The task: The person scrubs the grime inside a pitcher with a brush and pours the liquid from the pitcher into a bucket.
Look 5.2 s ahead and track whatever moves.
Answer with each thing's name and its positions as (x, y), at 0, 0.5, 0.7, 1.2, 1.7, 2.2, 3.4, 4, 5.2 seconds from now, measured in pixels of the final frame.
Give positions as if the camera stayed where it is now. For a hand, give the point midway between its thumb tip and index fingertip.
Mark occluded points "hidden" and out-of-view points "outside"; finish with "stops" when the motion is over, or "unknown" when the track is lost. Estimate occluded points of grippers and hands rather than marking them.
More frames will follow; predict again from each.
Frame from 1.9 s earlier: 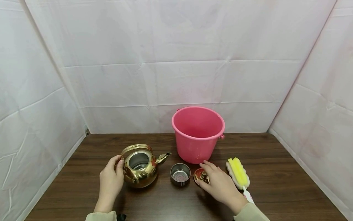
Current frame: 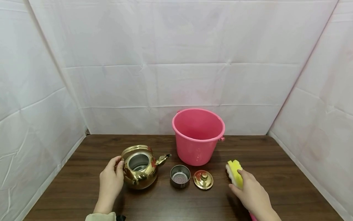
yellow sponge brush with pink handle: (238, 179) (238, 179) (246, 188) (246, 190) (244, 189) (242, 186) (234, 185) (229, 188) (215, 188)
right hand: (233, 175) (240, 182) (241, 191) (243, 199) (245, 198) (243, 193) (238, 193) (233, 193) (220, 193)

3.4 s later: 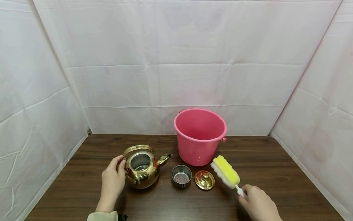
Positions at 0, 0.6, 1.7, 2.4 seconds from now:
yellow sponge brush with pink handle: (236, 185) (230, 188) (217, 188) (204, 184)
right hand: (240, 193) (234, 194) (221, 193) (211, 191)

